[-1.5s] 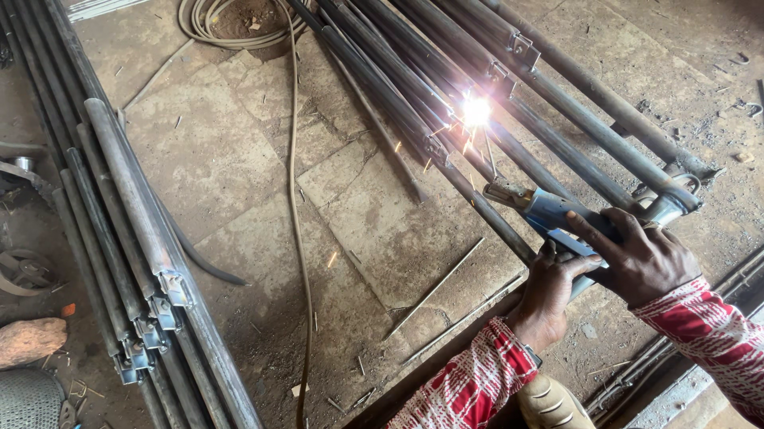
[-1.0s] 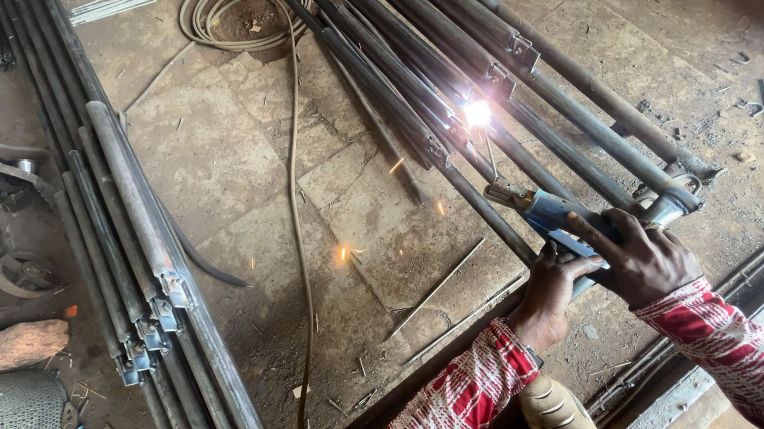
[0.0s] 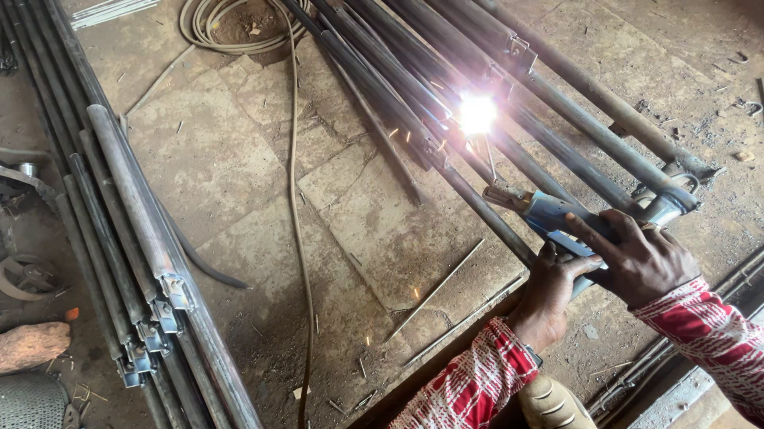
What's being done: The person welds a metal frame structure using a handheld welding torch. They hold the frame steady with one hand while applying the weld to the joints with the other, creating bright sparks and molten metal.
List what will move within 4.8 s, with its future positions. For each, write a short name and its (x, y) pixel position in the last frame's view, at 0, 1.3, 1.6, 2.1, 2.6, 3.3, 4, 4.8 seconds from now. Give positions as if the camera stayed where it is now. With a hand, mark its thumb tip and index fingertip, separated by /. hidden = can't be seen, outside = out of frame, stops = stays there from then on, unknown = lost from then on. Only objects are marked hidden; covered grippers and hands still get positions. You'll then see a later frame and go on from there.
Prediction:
blue welding electrode holder with rod: (550, 216) (552, 216) (551, 216) (550, 215) (557, 202) (553, 191) stops
left hand: (595, 259)/(589, 245) (597, 260)/(591, 243) (595, 260)/(588, 242) (596, 257)/(592, 245) (603, 242)/(589, 217) (595, 226)/(589, 217) (593, 227)/(591, 222) (593, 227)/(593, 222)
right hand: (588, 274)/(573, 219) (586, 278)/(571, 219) (583, 279)/(572, 219) (581, 278)/(571, 220) (591, 252)/(581, 199) (585, 238)/(572, 188) (583, 247)/(574, 190) (583, 245)/(573, 190)

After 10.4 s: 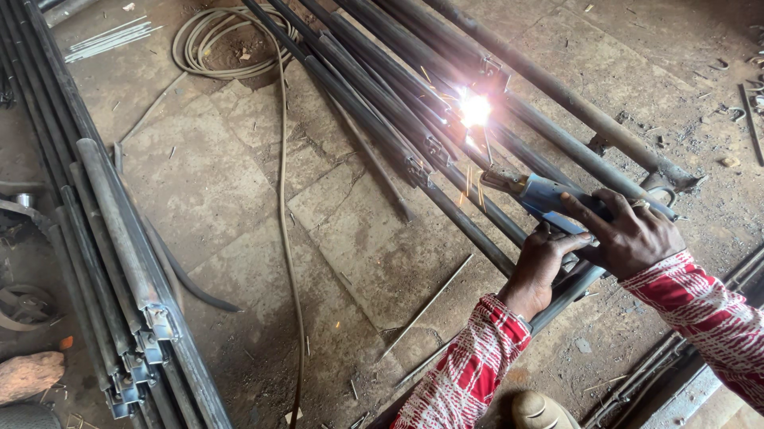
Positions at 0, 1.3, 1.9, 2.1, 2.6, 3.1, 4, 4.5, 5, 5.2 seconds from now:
blue welding electrode holder with rod: (546, 199) (545, 198) (545, 197) (544, 197) (546, 197) (561, 162) (551, 150) stops
left hand: (585, 235)/(582, 224) (585, 234)/(581, 221) (584, 236)/(580, 222) (584, 235)/(580, 220) (587, 236)/(582, 225) (597, 201)/(589, 189) (585, 187)/(570, 172) (584, 186)/(578, 170) stops
right hand: (575, 246)/(566, 197) (575, 246)/(566, 194) (574, 249)/(566, 195) (572, 250)/(565, 195) (570, 250)/(566, 193) (588, 217)/(586, 157) (578, 201)/(573, 146) (579, 205)/(569, 143) (578, 202)/(571, 147) (576, 199)/(572, 146)

